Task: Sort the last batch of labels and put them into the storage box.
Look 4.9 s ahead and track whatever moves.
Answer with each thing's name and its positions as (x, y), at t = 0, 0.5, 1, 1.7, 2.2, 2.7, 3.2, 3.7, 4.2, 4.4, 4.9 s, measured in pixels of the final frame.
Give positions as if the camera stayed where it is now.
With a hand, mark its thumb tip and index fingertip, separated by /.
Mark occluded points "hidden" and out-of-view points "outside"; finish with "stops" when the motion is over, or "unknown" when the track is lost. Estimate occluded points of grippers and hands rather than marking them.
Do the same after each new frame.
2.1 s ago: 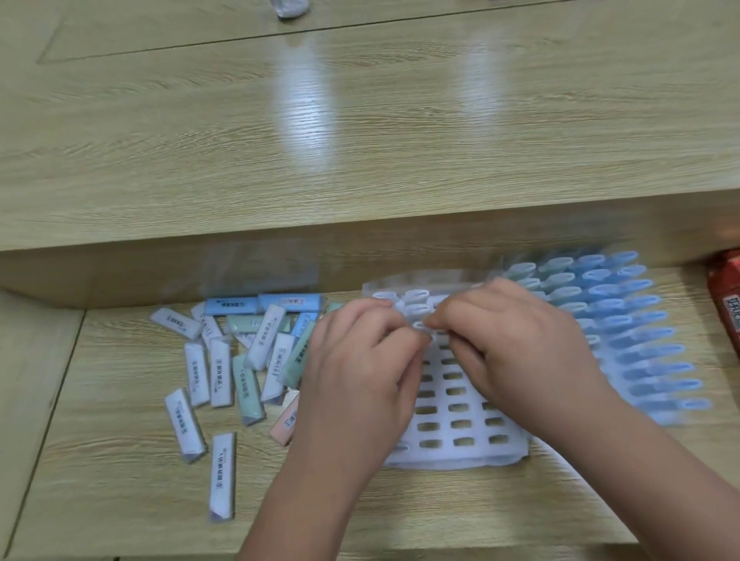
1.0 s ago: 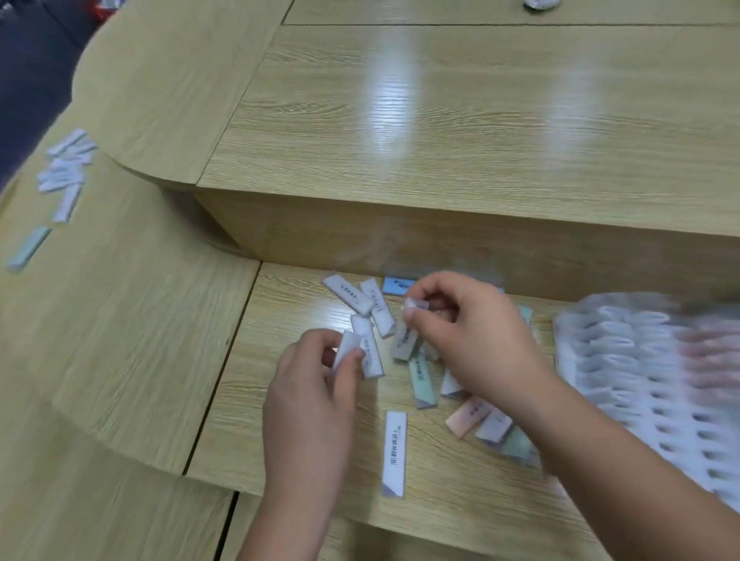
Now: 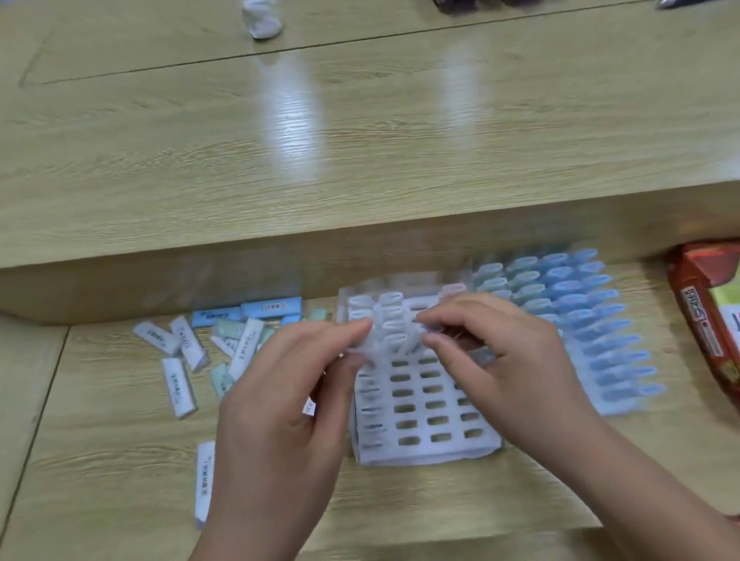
white label stick: (372, 345) (388, 368) (388, 378) hidden hidden hidden hidden hidden hidden hidden hidden
white label stick: (410, 337) (405, 345) (403, 349) (395, 354) hidden hidden hidden hidden hidden hidden hidden
white label stick: (205, 481) (205, 481) (205, 481) (205, 481) (205, 472) (115, 455) (217, 416) (382, 409) hidden hidden hidden
white label stick: (178, 386) (178, 386) (178, 386) (178, 386) (178, 386) (161, 344) (389, 323) (416, 376) (408, 381) (402, 387) hidden
left hand: (349, 357)/(367, 322) (381, 382)/(393, 358) (380, 385)/(385, 371) (360, 397)/(395, 363) (226, 476)/(190, 474) (120, 457)/(126, 456) (221, 425)/(225, 392) (372, 415)/(375, 422) (385, 411)/(400, 422) (390, 429)/(401, 409) (245, 385)/(223, 374)
right hand: (429, 336)/(421, 322) (418, 340)/(414, 328) (420, 344)/(416, 333) (457, 354)/(408, 339) (143, 394)/(172, 366) (149, 346)/(162, 350) (403, 300)/(383, 287) (424, 380)/(430, 364) (436, 386)/(424, 379) (445, 388)/(417, 388) (270, 345)/(230, 331)

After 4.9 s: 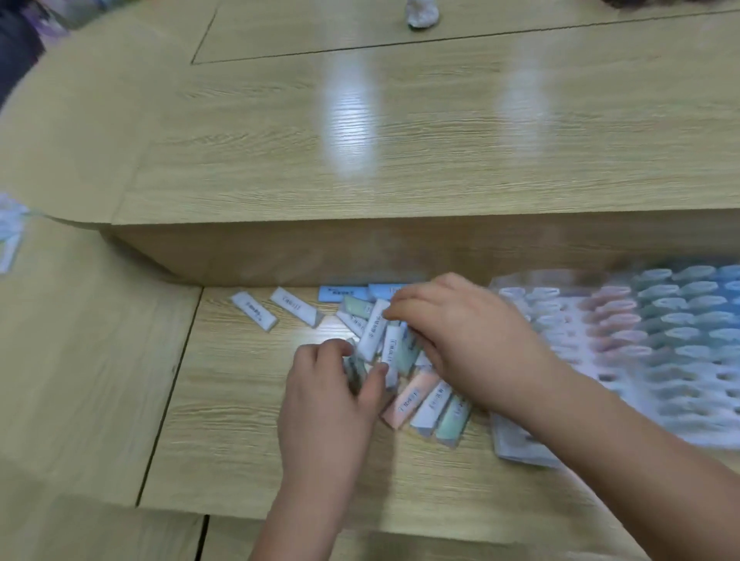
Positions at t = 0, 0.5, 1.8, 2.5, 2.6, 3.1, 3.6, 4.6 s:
white label stick: (392, 353) (363, 355) (585, 440) hidden hidden hidden hidden hidden
white label stick: (372, 330) (362, 315) (587, 406) (575, 417) (568, 417) hidden hidden hidden
white label stick: (253, 310) (253, 310) (253, 310) (253, 310) (253, 310) (253, 310) (252, 312) (325, 301)
white label stick: (350, 322) (350, 322) (350, 322) (350, 322) (350, 322) (350, 322) (350, 322) (412, 300)
left hand: (384, 362)/(356, 349) (365, 365)/(348, 361) (570, 445)/(572, 424) (563, 442)/(572, 446) (575, 450)/(581, 439) (408, 424)/(414, 408) (273, 320)/(239, 306) (316, 275)/(312, 265)
right hand: (417, 325)/(379, 307) (361, 314)/(353, 297) (615, 425)/(615, 406) (607, 428)/(594, 418) (604, 433)/(591, 415) (623, 432)/(592, 410) (367, 327)/(355, 308) (399, 283)/(399, 263)

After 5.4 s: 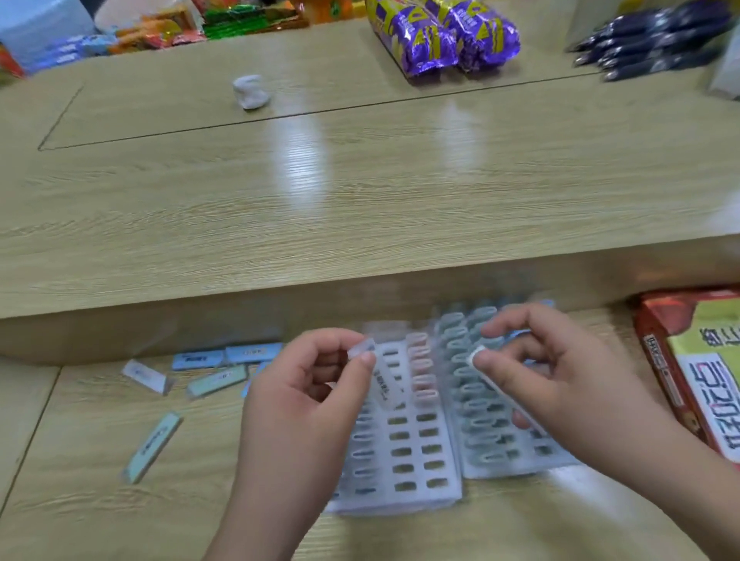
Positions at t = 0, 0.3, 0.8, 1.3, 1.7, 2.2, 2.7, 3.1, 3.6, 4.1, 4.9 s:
white label stick: (379, 374) (378, 366) (378, 349) (388, 348) hidden hidden hidden hidden hidden hidden hidden
white label stick: (503, 385) (500, 348) (405, 330) (394, 336) hidden hidden hidden hidden hidden hidden hidden
green label stick: (153, 446) (153, 446) (153, 446) (153, 446) (153, 446) (155, 438) (144, 409) (266, 355) (505, 405) (513, 414) hidden
green label stick: (260, 408) (260, 408) (260, 408) (260, 408) (260, 408) (254, 418) (194, 381) (461, 324) (548, 377) (522, 392) (514, 403)
left hand: (369, 357)/(370, 344) (372, 356)/(373, 344) (383, 353)/(386, 341) (388, 364)/(391, 354) (341, 357)/(344, 337) (154, 457)/(139, 438) (138, 420)/(133, 411) (273, 374)/(255, 342) (489, 398)/(501, 361) (511, 411)/(509, 412) (495, 425)/(503, 419)
right hand: (486, 365)/(477, 335) (489, 344)/(467, 331) (399, 336)/(391, 298) (422, 349)/(395, 328) (416, 354)/(376, 327) (241, 414)/(230, 398) (199, 382)/(185, 361) (454, 326)/(466, 293) (565, 379)/(567, 361) (538, 397)/(539, 386) (534, 402)/(535, 402)

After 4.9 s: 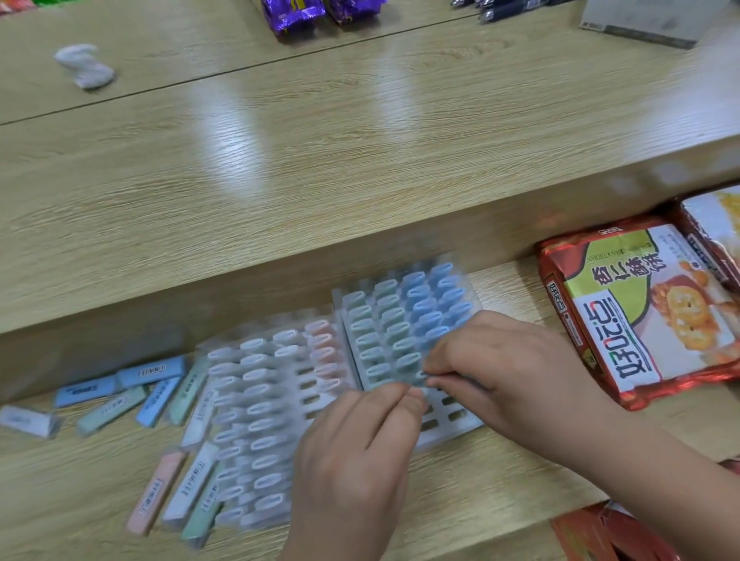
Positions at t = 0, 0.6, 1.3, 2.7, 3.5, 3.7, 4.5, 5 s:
green label stick: (111, 409) (111, 409) (111, 409) (333, 415) (425, 424) hidden hidden hidden
green label stick: (188, 391) (188, 391) hidden (449, 346) (441, 404) (428, 401) hidden hidden
blue label stick: (151, 371) (151, 371) (151, 371) (151, 371) (151, 371) (151, 371) (151, 371) (133, 396)
left hand: (401, 402)/(407, 395) (412, 403)/(415, 401) (47, 490)/(42, 459) (329, 429)/(315, 387) (406, 427)/(426, 433) (421, 433)/(433, 451) (48, 468)/(42, 434) (114, 411)/(111, 398)
right hand: (432, 373)/(437, 372) (442, 373)/(423, 367) (126, 439)/(94, 431) (454, 336)/(452, 327) (447, 407)/(445, 400) (449, 399)/(432, 396) (139, 424)/(101, 408) (152, 391)/(143, 377)

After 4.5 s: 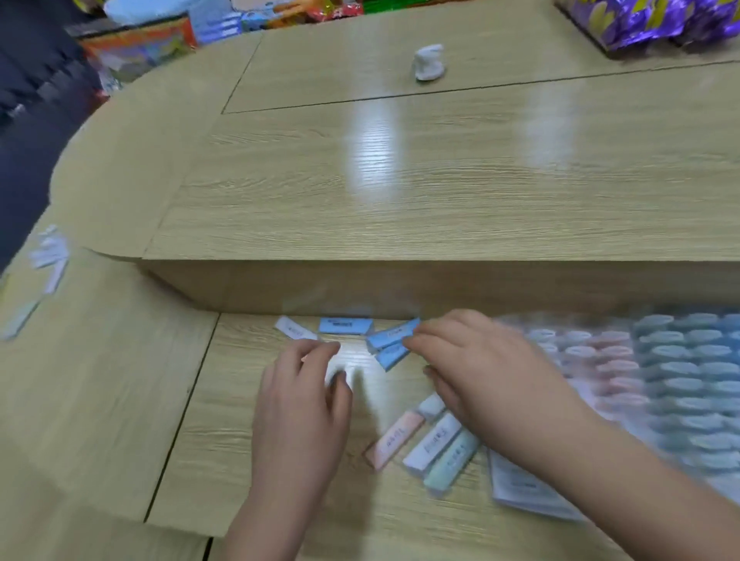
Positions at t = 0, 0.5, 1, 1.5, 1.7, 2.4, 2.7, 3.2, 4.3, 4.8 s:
white label stick: (295, 330) (295, 330) (295, 330) (295, 330) (295, 330) (295, 330) (295, 330) (295, 330) (278, 336) (326, 345)
blue label stick: (393, 334) (378, 344) (335, 350) (643, 333) outside outside hidden hidden hidden hidden
blue label stick: (394, 354) (392, 360) (394, 347) outside outside outside outside outside hidden hidden
blue label stick: (345, 326) (345, 326) (345, 326) (345, 326) (345, 326) (345, 326) (345, 326) (345, 326) (311, 334) (400, 324)
left hand: (339, 379)/(338, 350) (369, 351)/(365, 339) (329, 350)/(323, 348) (616, 333)/(640, 302) outside outside outside outside (285, 328)/(262, 327) (329, 328)/(327, 320)
right hand: (433, 370)/(406, 345) (405, 345)/(397, 331) (397, 350)/(409, 337) outside outside outside outside outside (314, 345)/(329, 333) (410, 322)/(400, 311)

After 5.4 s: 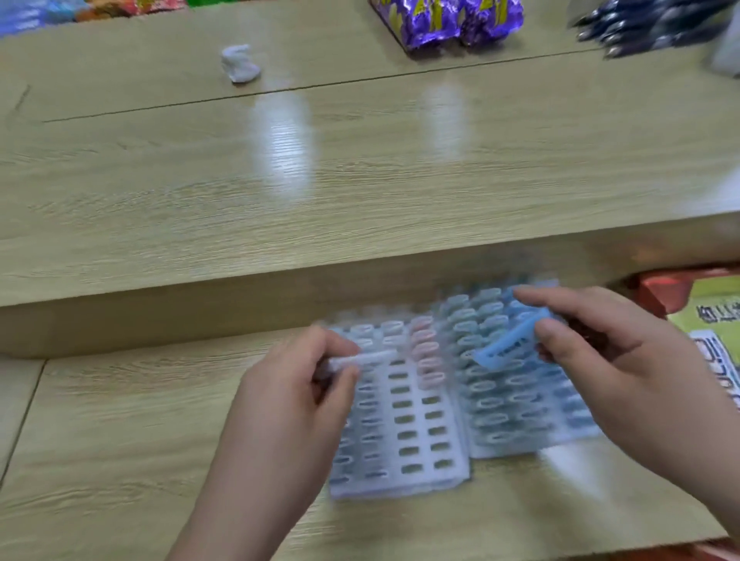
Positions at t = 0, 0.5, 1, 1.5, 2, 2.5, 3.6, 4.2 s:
white label stick: (361, 362) (396, 345) (395, 341) (398, 348) (398, 348) (398, 348) hidden hidden
blue label stick: (512, 339) (540, 343) (585, 338) (578, 384) (558, 387) (551, 374) hidden hidden
pink label stick: (238, 464) (238, 464) (238, 464) (238, 464) (238, 464) (238, 464) (147, 459) (363, 402)
white label stick: hidden hidden hidden hidden hidden hidden (220, 454) (476, 458)
left hand: (355, 367)/(361, 363) (384, 355)/(393, 340) (371, 383)/(385, 364) (396, 364)/(392, 349) (384, 366)/(386, 349) (343, 389)/(354, 368) (140, 475)/(129, 475) (363, 420)/(360, 416)
right hand: (541, 325)/(519, 291) (579, 332)/(551, 296) (620, 332)/(626, 299) (605, 391)/(594, 377) (584, 388)/(573, 377) (569, 391)/(553, 373) (190, 470)/(200, 463) (456, 451)/(443, 406)

